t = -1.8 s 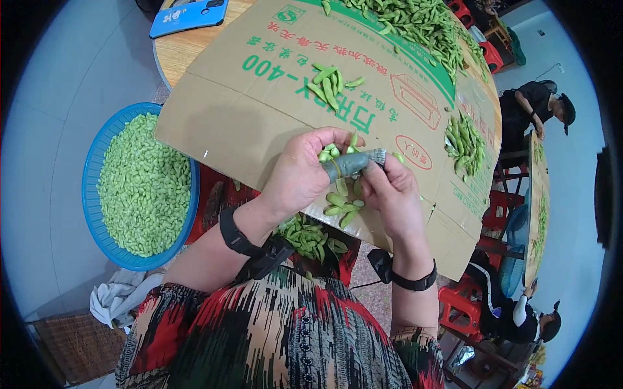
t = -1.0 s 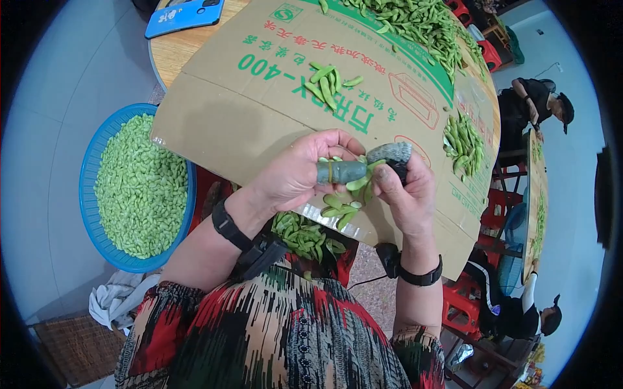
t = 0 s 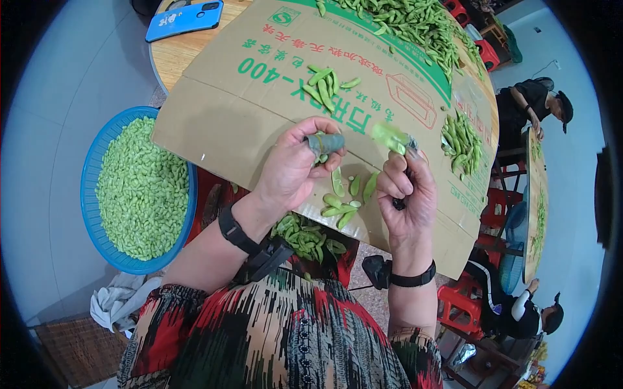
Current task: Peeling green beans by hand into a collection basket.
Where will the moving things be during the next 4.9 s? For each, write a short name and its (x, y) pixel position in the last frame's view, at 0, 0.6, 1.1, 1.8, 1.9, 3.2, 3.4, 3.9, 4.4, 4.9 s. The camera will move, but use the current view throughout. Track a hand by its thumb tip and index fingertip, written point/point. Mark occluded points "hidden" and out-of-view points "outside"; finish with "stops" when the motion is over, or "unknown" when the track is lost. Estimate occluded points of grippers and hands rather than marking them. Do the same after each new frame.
small black-handled knife: (401, 194) (370, 192) (375, 199) (373, 180) hidden hidden (387, 140) (384, 132) (374, 189) (382, 177)
handful of shelled beans: (322, 159) (320, 150) (330, 160) (324, 156) (326, 159) (327, 164) (322, 145) (319, 139) (319, 148) (329, 155)
green bean pod: (389, 138) (343, 144) (354, 159) (344, 151) (350, 152) (360, 219) hidden hidden hidden hidden
green bean pod: (350, 84) (350, 84) (350, 84) (350, 84) (350, 84) (350, 84) (350, 84) (353, 121) (349, 162) (347, 149)
left hand: (336, 141)/(347, 132) (348, 156)/(351, 148) (354, 171)/(360, 161) (353, 163)/(358, 151) (352, 166)/(359, 157) (349, 153)/(358, 147) (343, 147)/(354, 141) (343, 139)/(349, 128) (347, 152)/(350, 136) (353, 167)/(358, 147)
right hand: (409, 151)/(404, 147) (374, 166)/(361, 176) (372, 173)/(362, 175) (360, 174)/(354, 180) (368, 173)/(358, 181) (380, 221)/(376, 219) (374, 148)/(373, 130) (367, 131)/(368, 135) (372, 166)/(362, 183) (368, 164)/(361, 178)

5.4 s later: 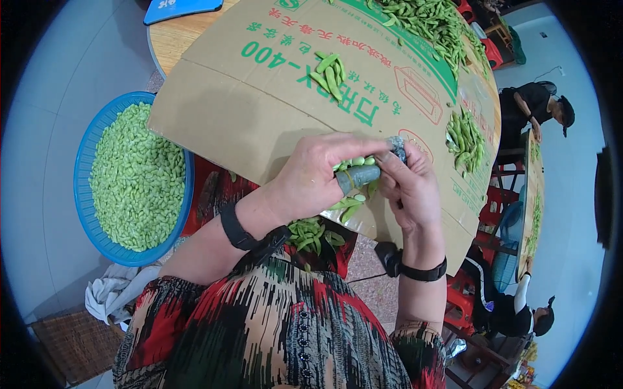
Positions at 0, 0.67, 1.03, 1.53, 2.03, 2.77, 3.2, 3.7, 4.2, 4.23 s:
small black-handled knife: (397, 160) (385, 180) (402, 189) (429, 204) (383, 215) (374, 193) (388, 182) (360, 72) (406, 158) (409, 165)
handful of shelled beans: (352, 162) (345, 161) (340, 164) (332, 170) (187, 153) (169, 157) hidden hidden hidden hidden
left hand: (365, 175)/(385, 132) (341, 171)/(367, 121) (331, 188)/(379, 110) (347, 186)/(368, 170) (198, 117)/(219, 99) (180, 131)/(202, 137) (124, 157)/(136, 142) (301, 111)/(322, 88) (351, 137)/(360, 116) (356, 140)/(365, 118)
right hand: (385, 153)/(379, 154) (368, 179)/(377, 175) (365, 194)/(373, 188) (402, 215)/(400, 208) (371, 215)/(388, 211) (366, 192)/(376, 189) (371, 181)/(383, 178) (352, 74)/(363, 72) (389, 134)/(391, 138) (391, 141)/(390, 144)

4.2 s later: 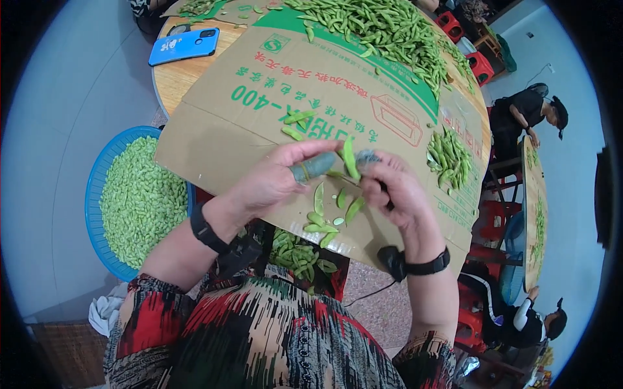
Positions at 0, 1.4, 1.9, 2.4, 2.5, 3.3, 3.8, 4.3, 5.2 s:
small black-handled knife: (383, 187) hidden (339, 222) (340, 205) (361, 201) (355, 202) (351, 202) (352, 198) (400, 196)
green bean pod: (349, 158) (313, 186) (273, 263) hidden hidden hidden hidden hidden hidden
green bean pod: (336, 174) (336, 174) (336, 174) (317, 193) (321, 179) (329, 189) (326, 169) (335, 161) (373, 171)
handful of shelled beans: hidden (292, 194) hidden hidden hidden (299, 182) (310, 179) hidden hidden
left hand: (328, 168)/(339, 148) (317, 208)/(318, 197) (277, 165)/(292, 156) (314, 202)/(327, 179) (316, 186)/(328, 169) (320, 191)/(328, 183) (336, 189)/(335, 176) (332, 177)/(341, 168) (327, 178)/(332, 172)
right hand: (363, 166)/(363, 169) (323, 207)/(315, 214) (328, 215)/(329, 209) (327, 200)/(325, 202) (339, 197)/(333, 196) (334, 202)/(323, 215) (340, 193)/(341, 200) (345, 186)/(350, 195) (391, 182)/(390, 183)

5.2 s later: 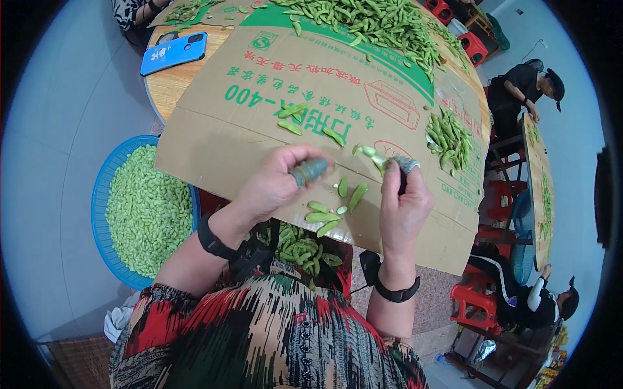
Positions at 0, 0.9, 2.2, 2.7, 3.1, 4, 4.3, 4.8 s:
small black-handled knife: (401, 180) (353, 184) (355, 201) (358, 203) (361, 206) (374, 186) (361, 187) (329, 191)
green bean pod: (371, 156) (318, 199) hidden hidden hidden hidden hidden hidden
green bean pod: (334, 136) (334, 136) (331, 155) (331, 168) (341, 175) (357, 164) (340, 166) (304, 163)
handful of shelled beans: hidden (303, 174) (305, 165) (311, 174) (311, 175) (290, 162) (303, 179) (284, 174)
left hand: (326, 168)/(331, 161) (316, 181)/(322, 174) (331, 169)/(331, 161) (337, 183)/(337, 176) (335, 183)/(344, 175) (311, 163)/(322, 152) (326, 180)/(332, 169) (307, 172)/(309, 165)
right hand: (391, 167)/(391, 168) (344, 176)/(355, 180) (352, 178)/(341, 185) (344, 188)/(337, 195) (351, 186)/(344, 194) (358, 180)/(361, 188) (353, 178)/(358, 185) (318, 186)/(326, 185)

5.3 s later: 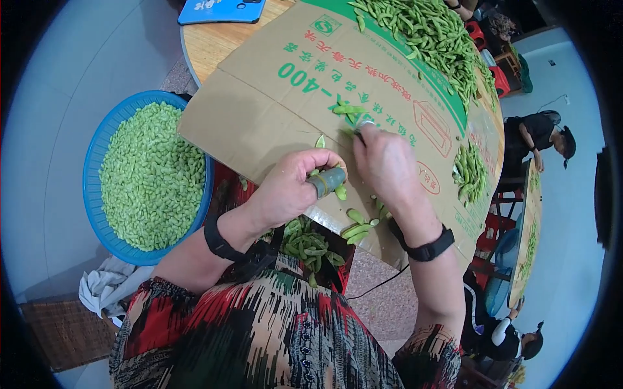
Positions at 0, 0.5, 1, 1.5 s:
small black-handled knife: (360, 139) (388, 181) (397, 191) (387, 191)
green bean pod: (352, 124) (368, 187) (379, 202) (372, 193)
handful of shelled beans: (313, 173) (333, 183) hidden hidden
left hand: (338, 180)/(343, 182) (358, 191)/(370, 181) (365, 205)/(386, 182) (372, 178)/(380, 170)
right hand: (359, 142)/(368, 144) (383, 179)/(394, 181) (383, 192)/(383, 195) (382, 189)/(372, 187)

